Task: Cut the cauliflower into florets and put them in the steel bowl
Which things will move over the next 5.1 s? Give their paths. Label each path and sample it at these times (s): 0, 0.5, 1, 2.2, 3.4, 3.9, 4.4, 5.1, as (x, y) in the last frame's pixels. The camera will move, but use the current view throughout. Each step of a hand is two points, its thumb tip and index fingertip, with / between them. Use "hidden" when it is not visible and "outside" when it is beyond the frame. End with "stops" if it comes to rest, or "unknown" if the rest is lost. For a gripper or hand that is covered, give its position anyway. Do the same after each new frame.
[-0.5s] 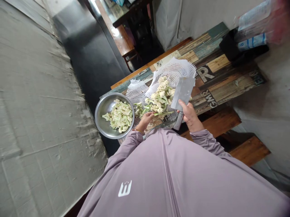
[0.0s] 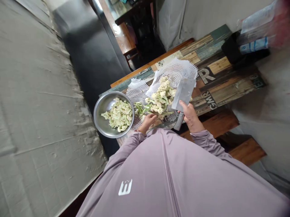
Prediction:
steel cleaver: (183, 96) (188, 101) (171, 98) (155, 101) (148, 121) (140, 121) (148, 120) (153, 103)
long-stemmed cauliflower sprig: (157, 110) (152, 111) (147, 112) (147, 114) (145, 114) (145, 113) (145, 113) (139, 116)
right hand: (178, 100)/(179, 102) (183, 105)/(183, 107) (168, 103)/(168, 104) (154, 106)/(154, 107) (153, 120)/(149, 117) (149, 122)/(146, 119) (156, 121)/(155, 120) (152, 109)/(151, 110)

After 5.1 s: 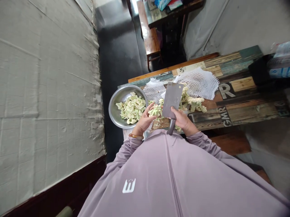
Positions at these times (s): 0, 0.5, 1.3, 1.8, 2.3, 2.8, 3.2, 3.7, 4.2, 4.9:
steel cleaver: (172, 102) (159, 101) (141, 99) (138, 99) (138, 101) (136, 99) (133, 103) (126, 108) (145, 101) (146, 101)
long-stemmed cauliflower sprig: (156, 111) (147, 108) (129, 110) (126, 110) (125, 109) (125, 108) (125, 109) (124, 113) (123, 114) hidden
left hand: (158, 116)/(155, 103) (148, 113)/(147, 103) (129, 112)/(129, 108) (125, 112)/(125, 108) unknown
right hand: (171, 107)/(168, 108) (158, 106)/(156, 107) (138, 104)/(140, 104) (136, 104)/(136, 105) (136, 105)/(136, 106) (134, 105)/(135, 105) (132, 109)/(132, 110) (129, 114)/(130, 114) (143, 107)/(144, 108) (144, 107)/(145, 108)

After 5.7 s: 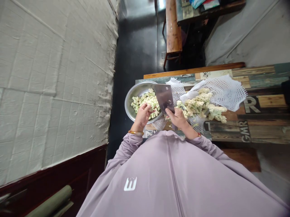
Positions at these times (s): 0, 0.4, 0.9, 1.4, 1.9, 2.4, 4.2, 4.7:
steel cleaver: (165, 99) (157, 99) (156, 100) (154, 99) (152, 100) (153, 99) hidden (194, 122)
left hand: (152, 105)/(150, 105) (152, 106)/(152, 102) (151, 106)/(149, 100) (152, 107)/(152, 102) (152, 108)/(152, 104) (147, 111)/(149, 106) (153, 120)/(155, 121) (162, 121)/(162, 119)
right hand: (165, 110)/(167, 114) (160, 109)/(161, 112) (157, 109)/(156, 109) (156, 108)/(153, 106) stops

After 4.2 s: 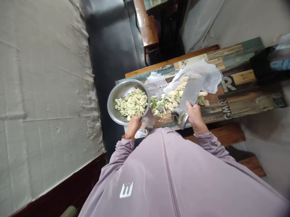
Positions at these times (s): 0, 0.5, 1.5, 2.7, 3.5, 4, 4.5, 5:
steel cleaver: hidden (180, 114) (187, 113) (223, 88) (205, 89) (195, 90) (189, 95) (181, 98)
pale cauliflower sprig: hidden hidden hidden (191, 103) (194, 107) (186, 104) (184, 104) (180, 106)
left hand: (140, 120)/(142, 121) (150, 119)/(149, 117) (165, 119)/(164, 115) (188, 109)/(184, 104) (198, 113)/(195, 107) (190, 107)/(188, 108) (188, 106)/(186, 111) (184, 107)/(183, 115)

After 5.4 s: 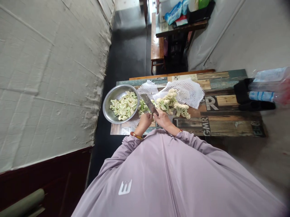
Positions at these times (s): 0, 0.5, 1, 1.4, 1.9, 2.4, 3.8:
steel cleaver: (150, 104) (161, 101) (146, 101) (143, 100) (133, 96) (155, 93) (186, 105)
pale cauliflower sprig: (151, 113) (145, 113) (136, 109) (133, 107) (124, 105) (124, 105) hidden
left hand: (153, 115)/(151, 120) (145, 114)/(147, 112) (136, 108)/(135, 110) (125, 105)/(125, 105) (122, 105)/(127, 105) (123, 104)/(124, 105) (159, 104)/(158, 103)
right hand: (154, 114)/(152, 114) (157, 109)/(157, 108) (143, 110)/(144, 110) (140, 106)/(142, 107) (128, 105)/(131, 104) (149, 103)/(151, 102) (179, 110)/(179, 111)

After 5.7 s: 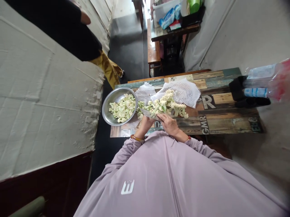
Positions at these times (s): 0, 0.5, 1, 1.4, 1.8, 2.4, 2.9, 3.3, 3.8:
steel cleaver: (150, 115) (147, 119) (145, 110) (142, 101) (130, 101) (115, 98) (122, 93) (114, 96) (116, 97)
cauliflower floret cluster: (151, 111) (144, 114) (136, 112) (132, 110) (121, 109) (110, 107) (110, 102) (112, 101) (112, 103)
left hand: (157, 116)/(156, 114) (148, 121)/(146, 121) (134, 112)/(137, 110) (130, 110)/(133, 107) (115, 107)/(122, 106) (105, 105)/(110, 103) (107, 103)/(110, 100) (110, 103)/(112, 98) (111, 104)/(114, 100)
right hand: (162, 121)/(156, 115) (156, 124)/(154, 123) unknown

